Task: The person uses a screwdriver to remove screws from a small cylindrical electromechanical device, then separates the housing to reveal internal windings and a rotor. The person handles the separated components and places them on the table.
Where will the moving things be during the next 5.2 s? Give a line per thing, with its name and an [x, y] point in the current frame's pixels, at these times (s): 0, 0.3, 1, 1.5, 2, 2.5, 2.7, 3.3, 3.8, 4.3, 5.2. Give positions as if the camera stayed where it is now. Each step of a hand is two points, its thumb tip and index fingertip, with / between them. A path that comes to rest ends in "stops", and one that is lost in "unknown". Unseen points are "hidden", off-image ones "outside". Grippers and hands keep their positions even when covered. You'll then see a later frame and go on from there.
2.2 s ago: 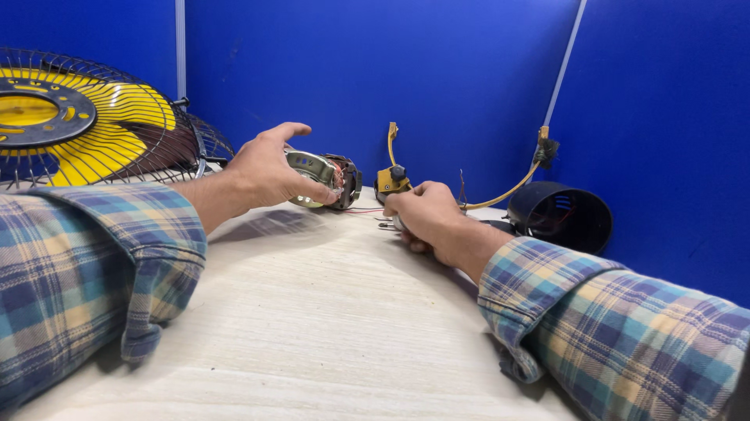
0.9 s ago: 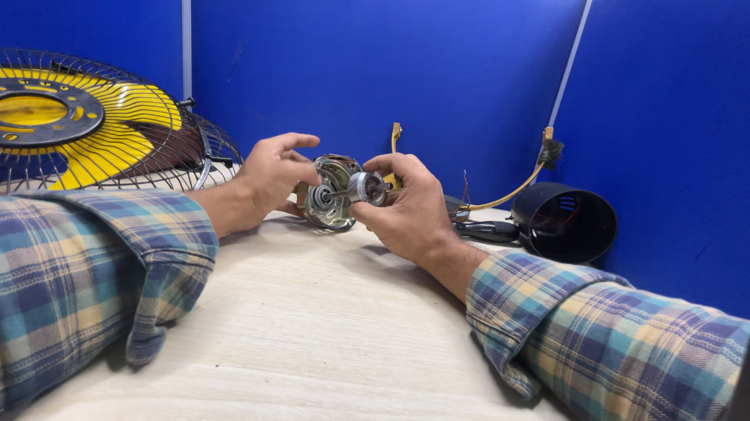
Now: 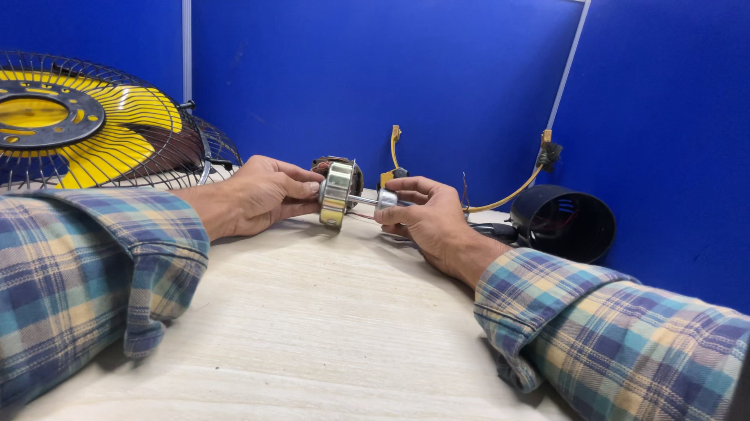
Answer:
silver rotor with shaft: [386, 201] [382, 201] [375, 209] [364, 205] [353, 198] [365, 190] [358, 194] [370, 191] [378, 188] [386, 181] [384, 184]
brass front motor end cap: [336, 195] [339, 195] [337, 204] [344, 208] [341, 206] [347, 183] [340, 183] [352, 181] [363, 178] [372, 171] [370, 175]
left hand: [316, 186]/[326, 183] [315, 190]/[326, 185] [318, 200]/[332, 189] [325, 205]/[335, 192] [324, 214]/[332, 214] [329, 188]/[338, 186] [317, 188]/[327, 180] [321, 178]/[333, 178] [323, 180]/[330, 180] [337, 161]/[346, 161] [335, 161]/[343, 164]
right hand: [379, 213]/[384, 189] [379, 209]/[383, 190] [374, 195]/[379, 200] [358, 213]/[365, 193] [349, 204]/[384, 165] [335, 217]/[377, 146] [331, 226]/[365, 141] [337, 222]/[376, 142] [344, 214]/[390, 135] [349, 201]/[398, 132] [348, 208]/[398, 132]

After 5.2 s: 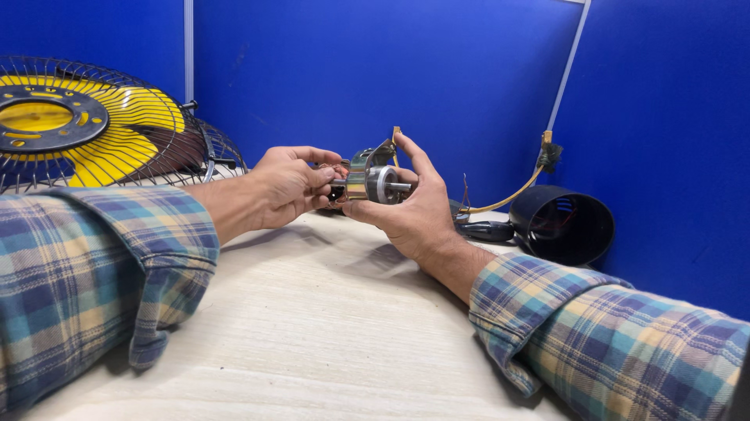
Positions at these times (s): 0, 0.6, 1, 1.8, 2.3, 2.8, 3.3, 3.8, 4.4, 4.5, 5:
silver rotor with shaft: [383, 185] [370, 180] [333, 145] hidden hidden hidden hidden [262, 189] stops
brass front motor end cap: [368, 175] [357, 173] [320, 149] [295, 162] [275, 172] stops
stator with copper windings: [335, 191] [335, 191] [335, 191] [335, 191] [335, 191] [338, 177] [346, 180] [320, 191] stops
brass rear motor end cap: hidden hidden [360, 180] [360, 180] [360, 180] [357, 175] [356, 173] [340, 184] stops
black fan grille with yellow blades: [39, 119] [39, 119] [39, 119] [39, 119] [39, 119] [39, 119] [39, 119] [47, 229] [77, 257] [95, 269] [97, 267]
left hand: [335, 163]/[343, 165] [336, 166]/[336, 182] [295, 144]/[295, 165] [293, 174]/[283, 167] [331, 175]/[320, 136] [345, 205]/[320, 163] [352, 185]/[341, 151] [166, 235]/[141, 155] [226, 235]/[207, 183] [249, 248]/[233, 198] [230, 217]/[226, 207]
right hand: [348, 209]/[397, 133] [340, 202]/[392, 140] [388, 235]/[388, 214] [449, 213]/[456, 222] [479, 180]/[477, 202] [445, 199]/[447, 211] [442, 198]/[444, 209] [441, 196]/[441, 208] [420, 179]/[420, 188] [379, 156]/[376, 165] [191, 219]/[201, 207]

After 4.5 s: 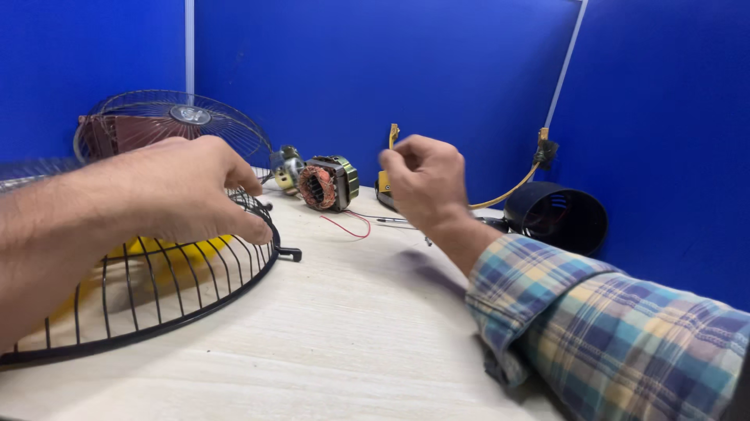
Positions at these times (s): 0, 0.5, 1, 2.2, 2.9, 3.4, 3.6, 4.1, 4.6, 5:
stator with copper windings: [323, 185] [323, 185] [323, 185] [323, 185] [333, 176] [338, 195] [333, 181] stops
brass rear motor end cap: [346, 177] [346, 177] [346, 177] hidden [359, 172] [363, 205] [359, 185] [362, 183] [365, 186] [385, 188]
black fan grille with yellow blades: [123, 251] [122, 251] [44, 255] [76, 175] stops
left hand: [262, 239]/[247, 191] [244, 209]/[240, 200] [150, 198]/[168, 174] [290, 172]/[291, 163] [343, 172]/[332, 161] [344, 160]/[357, 180] [333, 146]/[357, 167] [322, 137]/[341, 162] [318, 138]/[337, 160] [315, 136]/[339, 155]
right hand: [389, 153]/[386, 162] [209, 209]/[218, 198] [127, 248]/[154, 194] [278, 207]/[276, 210] [400, 171]/[399, 174] [360, 176]/[358, 176] [354, 173]/[360, 187] [352, 180]/[373, 169] [355, 185]/[370, 175] [399, 173]/[375, 184]

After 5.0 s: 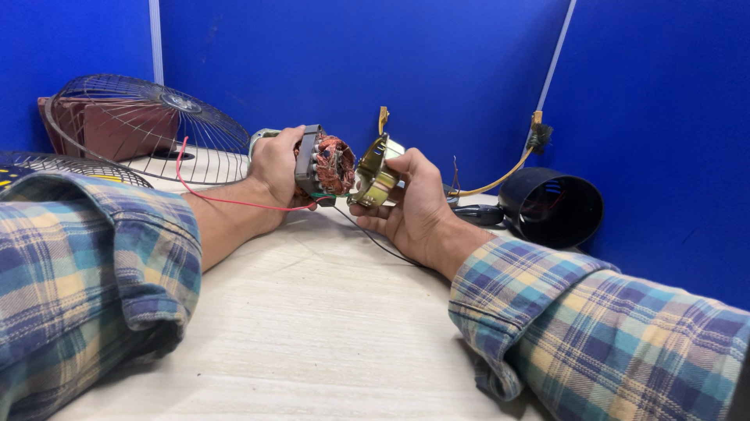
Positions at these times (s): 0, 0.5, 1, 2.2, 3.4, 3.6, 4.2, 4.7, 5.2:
stator with copper windings: [323, 165] [322, 164] [316, 163] [312, 162] [318, 160] [310, 157] [307, 159] [313, 159] [328, 168]
brass rear motor end cap: [377, 174] [388, 167] [390, 161] [381, 168] [337, 196] stops
left hand: [300, 122]/[326, 142] [304, 122]/[330, 145] [303, 125]/[326, 147] [292, 117]/[325, 141] [295, 106]/[346, 134] [294, 105]/[335, 128] [290, 94]/[333, 128] [296, 105]/[341, 138] [310, 127]/[334, 154]
right hand: [390, 160]/[365, 171] [419, 160]/[374, 170] [427, 154]/[381, 164] [431, 154]/[379, 176] [314, 195]/[348, 123] [306, 195]/[340, 120] [324, 199]/[343, 114] [293, 182]/[305, 171] [344, 164]/[338, 169]

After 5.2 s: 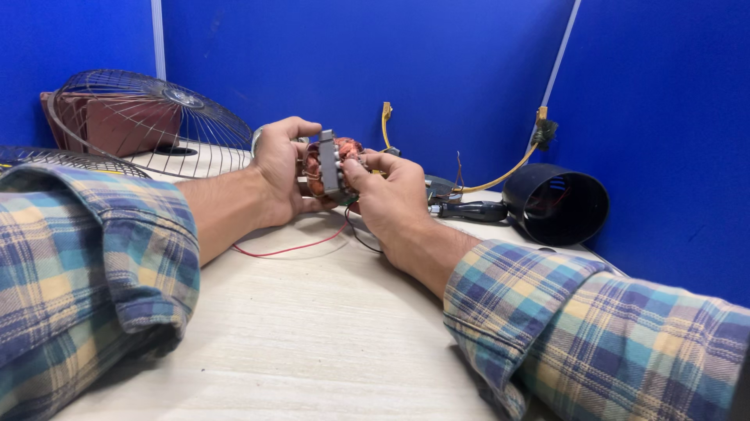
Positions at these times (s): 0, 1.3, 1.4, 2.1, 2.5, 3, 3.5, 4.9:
stator with copper windings: [332, 165] [390, 165] [396, 160] [370, 164] [318, 146] [288, 148] [285, 160] [256, 160]
left hand: [314, 124]/[337, 151] [389, 179]/[374, 156] [395, 205]/[392, 146] [371, 206]/[368, 151] [337, 180]/[309, 153] [314, 172]/[265, 160] [293, 136]/[281, 120] [351, 193]/[344, 188]
right hand: [348, 161]/[341, 166] [405, 153]/[364, 160] [408, 152]/[370, 158] [403, 146]/[357, 166] [363, 180]/[348, 187] [377, 165]/[355, 168] [418, 132]/[395, 153] [392, 152]/[393, 154]

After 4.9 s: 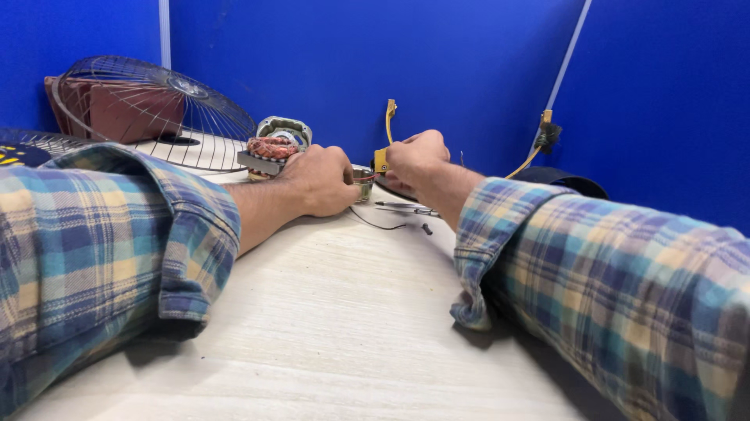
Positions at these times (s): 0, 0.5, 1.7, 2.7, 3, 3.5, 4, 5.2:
yellow curved fan bracket: [384, 160] [387, 160] [375, 142] [370, 121] [378, 88] [363, 108] [329, 150] [308, 131]
black-handled screwdriver: [420, 209] [420, 209] [420, 209] [420, 209] [420, 209] [420, 209] [463, 216] [415, 200]
dark round base plate: [396, 188] [396, 188] [395, 181] [407, 183] stops
left hand: [353, 191]/[345, 185] [347, 177]/[343, 178] [316, 134]/[325, 138] [404, 220]/[405, 195] [376, 171]/[380, 164] [342, 85]/[376, 121] [305, 99]/[352, 140] [294, 110]/[321, 117]
right hand: [394, 152]/[395, 153] [392, 152]/[402, 162] [390, 152]/[396, 132] [386, 131]/[390, 127] [392, 99]/[398, 88] [388, 125]/[382, 96] [484, 215]/[456, 206] [409, 202]/[400, 205]

